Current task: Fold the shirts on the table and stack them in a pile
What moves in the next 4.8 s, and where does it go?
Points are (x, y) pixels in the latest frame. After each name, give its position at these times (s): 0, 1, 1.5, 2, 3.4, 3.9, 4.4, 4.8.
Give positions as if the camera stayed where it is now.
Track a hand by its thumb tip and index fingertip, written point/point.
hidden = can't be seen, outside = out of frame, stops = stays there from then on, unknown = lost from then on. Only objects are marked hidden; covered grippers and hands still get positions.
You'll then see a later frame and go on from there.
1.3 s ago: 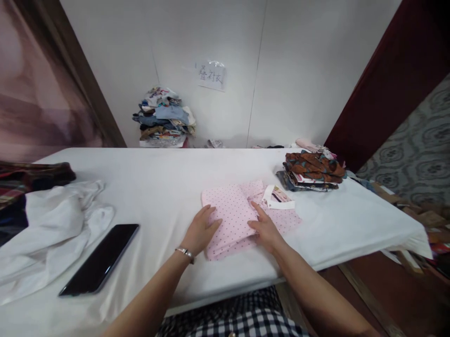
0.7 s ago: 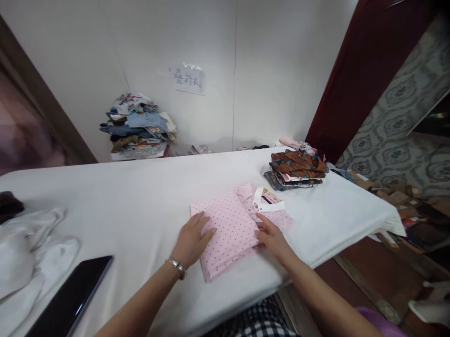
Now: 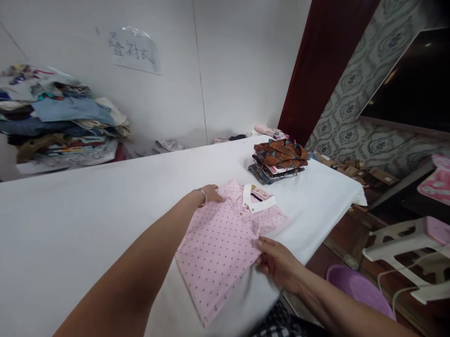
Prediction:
pink polka-dot shirt with white collar: (226, 240) (205, 278) (212, 280) (209, 280) (242, 265) (312, 132) (311, 161) (311, 161)
left hand: (225, 200)/(218, 187) (161, 320)/(141, 278) (172, 264)/(166, 243) (198, 288)/(189, 256) unknown
right hand: (253, 242)/(254, 245) (261, 274)/(248, 254) (248, 237)/(245, 215) (233, 265)/(226, 237) (256, 244)/(243, 232) (300, 148)/(299, 142) (293, 169)/(293, 171) (220, 262)/(213, 254)

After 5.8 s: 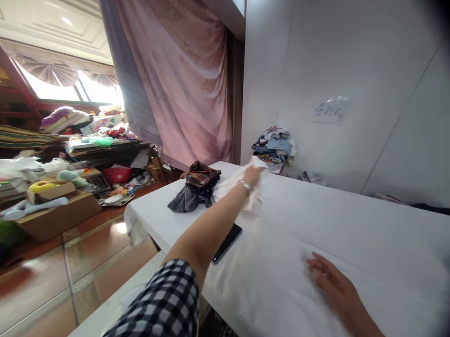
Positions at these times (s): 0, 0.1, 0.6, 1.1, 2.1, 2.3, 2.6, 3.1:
white satin shirt: (263, 204) (272, 204) (305, 233) (315, 232) (349, 213) (331, 248) (322, 263) (324, 272)
right hand: (317, 269)/(313, 254) (338, 261)/(339, 245) (389, 253)/(366, 242) unknown

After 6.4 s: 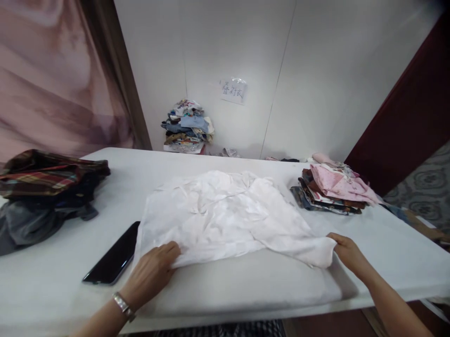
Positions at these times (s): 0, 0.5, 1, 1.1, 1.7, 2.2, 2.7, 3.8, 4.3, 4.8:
white satin shirt: (226, 215) (221, 222) (211, 226) (219, 226) (210, 245) (213, 238) (214, 227) (219, 225) (226, 228) (225, 230)
left hand: (168, 264)/(177, 264) (183, 205)/(179, 202) (189, 180)/(187, 181) (197, 183)/(198, 182) (234, 299)/(239, 287) (212, 222)/(216, 222) (178, 182)/(176, 177) (180, 312)/(182, 308) (175, 238)/(175, 237) (159, 217)/(157, 215)
right hand: (329, 245)/(328, 247) (266, 185)/(263, 186) (231, 179)/(228, 176) (239, 178)/(236, 179) (203, 208)/(206, 201) (213, 132)/(215, 127) (268, 200)/(267, 199) (345, 254)/(341, 249) (333, 236)/(328, 227) (296, 261)/(292, 249)

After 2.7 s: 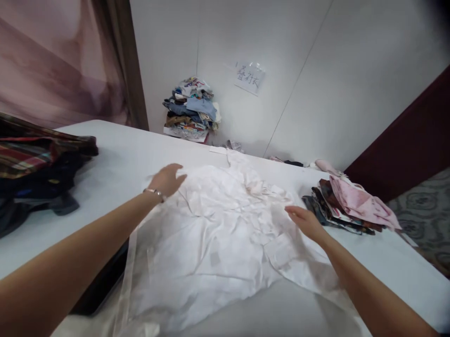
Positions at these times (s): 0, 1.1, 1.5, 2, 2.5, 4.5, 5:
white satin shirt: (221, 234) (230, 236) (239, 241) (232, 238) (235, 236) hidden (214, 208)
left hand: (185, 177)/(181, 170) outside (181, 250)/(179, 248) (161, 221)/(158, 217) (194, 196)/(190, 192) unknown
right hand: (288, 212)/(285, 210) (372, 287)/(362, 277) (362, 265)/(353, 252) (313, 285)/(306, 268) (311, 285)/(305, 268) unknown

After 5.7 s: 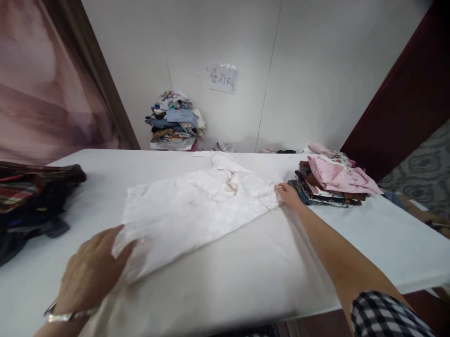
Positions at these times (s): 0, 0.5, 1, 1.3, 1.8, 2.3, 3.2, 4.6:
white satin shirt: (200, 206) (201, 206) (222, 228) (222, 228) (219, 216) (226, 214) (225, 205) (225, 205)
left hand: (138, 242)/(130, 231) (168, 251)/(174, 252) (174, 265)/(179, 258) (171, 202)/(167, 194) (181, 182)/(179, 183) (187, 212)/(187, 209) (179, 214)/(183, 207) (193, 234)/(193, 218)
right hand: (276, 188)/(277, 189) (289, 197)/(287, 195) (308, 213)/(305, 203) (266, 177)/(267, 175) (271, 172)/(273, 172) (286, 196)/(283, 198) (261, 207)/(258, 199) (260, 153)/(260, 162)

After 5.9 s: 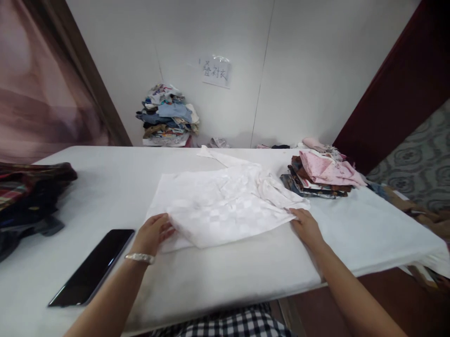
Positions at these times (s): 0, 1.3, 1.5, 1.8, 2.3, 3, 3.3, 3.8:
white satin shirt: (225, 202) (220, 205) (220, 204) (219, 204) (216, 203) (216, 203) (216, 203) (204, 198)
left hand: (169, 214)/(168, 215) (161, 210)/(158, 201) (157, 217)/(154, 203) (148, 219)/(155, 199) (153, 219)/(152, 207) (177, 203)/(175, 194) (177, 186)/(175, 181) (180, 176)/(180, 175)
right hand: (296, 219)/(288, 210) (290, 222)/(283, 214) (291, 219)/(284, 212) (291, 213)/(285, 206) (288, 224)/(279, 212) (269, 182)/(265, 180) (252, 162)/(250, 166) (233, 161)/(234, 160)

